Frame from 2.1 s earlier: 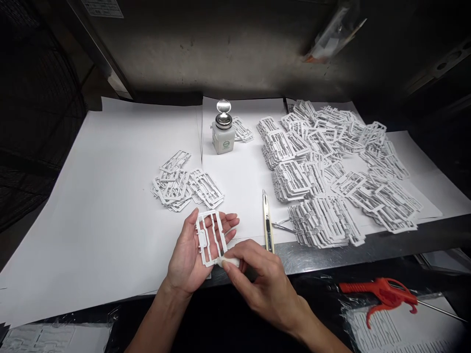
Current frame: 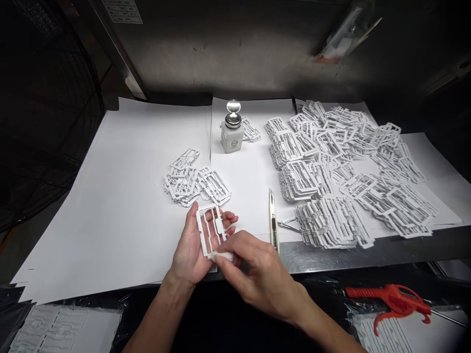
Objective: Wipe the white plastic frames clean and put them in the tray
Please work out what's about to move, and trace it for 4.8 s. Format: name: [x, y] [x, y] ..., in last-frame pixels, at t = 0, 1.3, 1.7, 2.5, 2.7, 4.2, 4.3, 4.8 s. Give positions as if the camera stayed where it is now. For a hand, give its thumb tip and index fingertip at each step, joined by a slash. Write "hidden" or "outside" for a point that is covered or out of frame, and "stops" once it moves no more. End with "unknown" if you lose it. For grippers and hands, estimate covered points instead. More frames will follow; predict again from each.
small white wiping cloth: [222, 256] [243, 230] [248, 226] [241, 219] [247, 213] [244, 243] [244, 242] [239, 238]
white slotted plastic frame: [211, 229] [193, 222] [194, 228] [196, 234] [197, 233] [205, 232] [203, 232] [198, 230]
white slotted plastic frame: [215, 186] [219, 206] [220, 225] [224, 233] [224, 233] [226, 223] [225, 222] [220, 220]
left hand: [201, 205]/[222, 211] [207, 206]/[209, 198] [213, 221]/[214, 212] [219, 227]/[217, 217] [219, 226]/[217, 218] [216, 216]/[219, 211] [216, 216]/[220, 212] [220, 220]/[216, 217]
right hand: [223, 262]/[218, 263] [234, 210]/[235, 220] [249, 219]/[249, 222] [239, 217]/[236, 218] [243, 215]/[241, 214] [238, 240]/[244, 250] [238, 239]/[245, 251] [241, 241]/[237, 237]

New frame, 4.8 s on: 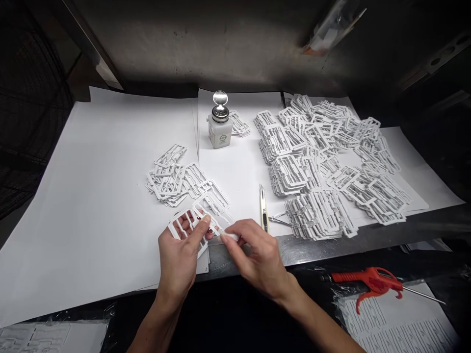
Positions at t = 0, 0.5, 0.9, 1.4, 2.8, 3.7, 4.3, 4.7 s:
small white wiping cloth: [230, 237] [246, 227] [232, 222] [213, 214] [208, 226] [234, 223] [221, 205] [230, 216]
white slotted plastic frame: [186, 231] [184, 234] [197, 226] [209, 243] [196, 235] [178, 234] [188, 235] [180, 238]
white slotted plastic frame: [209, 220] [214, 218] [209, 224] [208, 241] [196, 233] [179, 232] [189, 233] [182, 236]
white slotted plastic frame: [213, 198] [213, 198] [213, 198] [213, 198] [213, 198] [214, 201] [218, 237] [212, 230]
left hand: [209, 219]/[205, 216] [210, 217]/[200, 206] [203, 207]/[209, 200] [194, 216]/[215, 220] [179, 208]/[203, 207] [192, 214]/[192, 207] [209, 229]/[207, 215] [201, 225]/[198, 212]
right hand: [233, 240]/[228, 236] [241, 230]/[238, 228] [223, 260]/[217, 251] [214, 214]/[211, 213] [213, 238]/[208, 237] [219, 211]/[226, 213] [217, 210]/[217, 203] [230, 219]/[227, 215]

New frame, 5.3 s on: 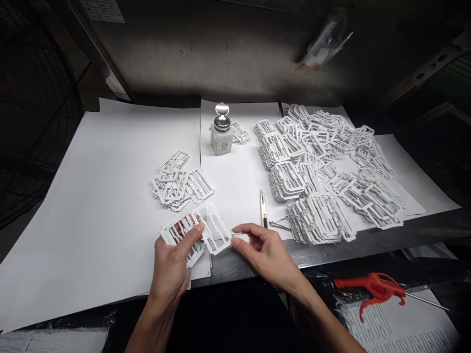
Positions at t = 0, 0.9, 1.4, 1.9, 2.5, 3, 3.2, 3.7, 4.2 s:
small white wiping cloth: [240, 238] [201, 218] [216, 249] [219, 244] [198, 249] [197, 240] [207, 203] [176, 238] [210, 203]
white slotted plastic frame: [182, 239] [202, 248] [193, 240] [189, 239] [187, 238] [187, 238] [180, 240] [176, 240] [180, 241]
white slotted plastic frame: [183, 237] [202, 247] [193, 239] [189, 238] [187, 237] [187, 237] [181, 239] [176, 239] [181, 240]
white slotted plastic frame: [213, 227] [202, 246] [191, 238] [187, 236] [185, 234] [184, 235] [179, 238] [172, 238] [178, 239]
left hand: [203, 225]/[200, 215] [184, 220]/[206, 214] [177, 216]/[201, 214] [173, 215]/[197, 214] [174, 215]/[197, 213] [172, 216]/[196, 212] [167, 218]/[189, 213] [166, 217]/[184, 212] [172, 217]/[188, 211]
right hand: [236, 239]/[234, 236] [203, 219]/[198, 214] [216, 250]/[208, 248] [218, 246]/[212, 246] [196, 250]/[188, 250] [196, 246]/[190, 247] [201, 203]/[205, 211] [174, 243]/[173, 245] [207, 192]/[212, 191]

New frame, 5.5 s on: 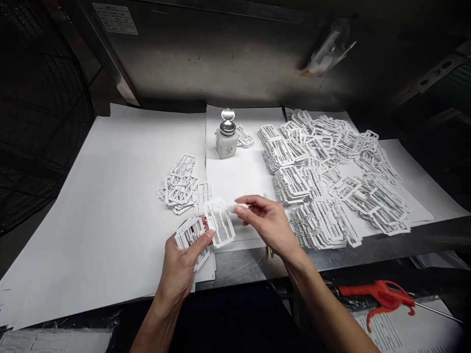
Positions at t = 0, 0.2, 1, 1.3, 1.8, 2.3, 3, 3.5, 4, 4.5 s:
small white wiping cloth: [238, 207] [221, 201] [237, 218] [220, 211] [233, 221] [231, 241] [238, 230] [213, 215] [216, 251] [210, 265]
white slotted plastic frame: [191, 240] [193, 243] [191, 246] [190, 245] [185, 243] [187, 244] [195, 245] [201, 247] [196, 240] [198, 243]
white slotted plastic frame: [192, 239] [194, 242] [192, 245] [191, 244] [186, 242] [188, 243] [195, 244] [201, 246] [196, 239] [198, 242]
white slotted plastic frame: [193, 237] [196, 240] [193, 243] [193, 242] [188, 240] [190, 241] [195, 243] [201, 245] [196, 238] [198, 241]
white slotted plastic frame: [219, 222] [222, 227] [210, 227] [210, 227] [212, 228] [212, 221] [193, 241] [200, 245] [195, 237] [197, 239]
left hand: [214, 232]/[208, 217] [215, 236]/[209, 220] [206, 234]/[201, 217] [206, 233]/[200, 216] [204, 229]/[198, 214] [202, 226]/[201, 218] [183, 222]/[210, 217] [190, 225]/[208, 221] [184, 221]/[201, 217] [183, 224]/[202, 218]
right hand: [233, 208]/[232, 205] [224, 202]/[221, 197] [235, 219]/[232, 218] [220, 216]/[217, 217] [235, 224]/[232, 225] [225, 239]/[234, 252] [236, 229]/[235, 230] [211, 216]/[208, 215] [215, 252]/[211, 253] [211, 266]/[204, 266]

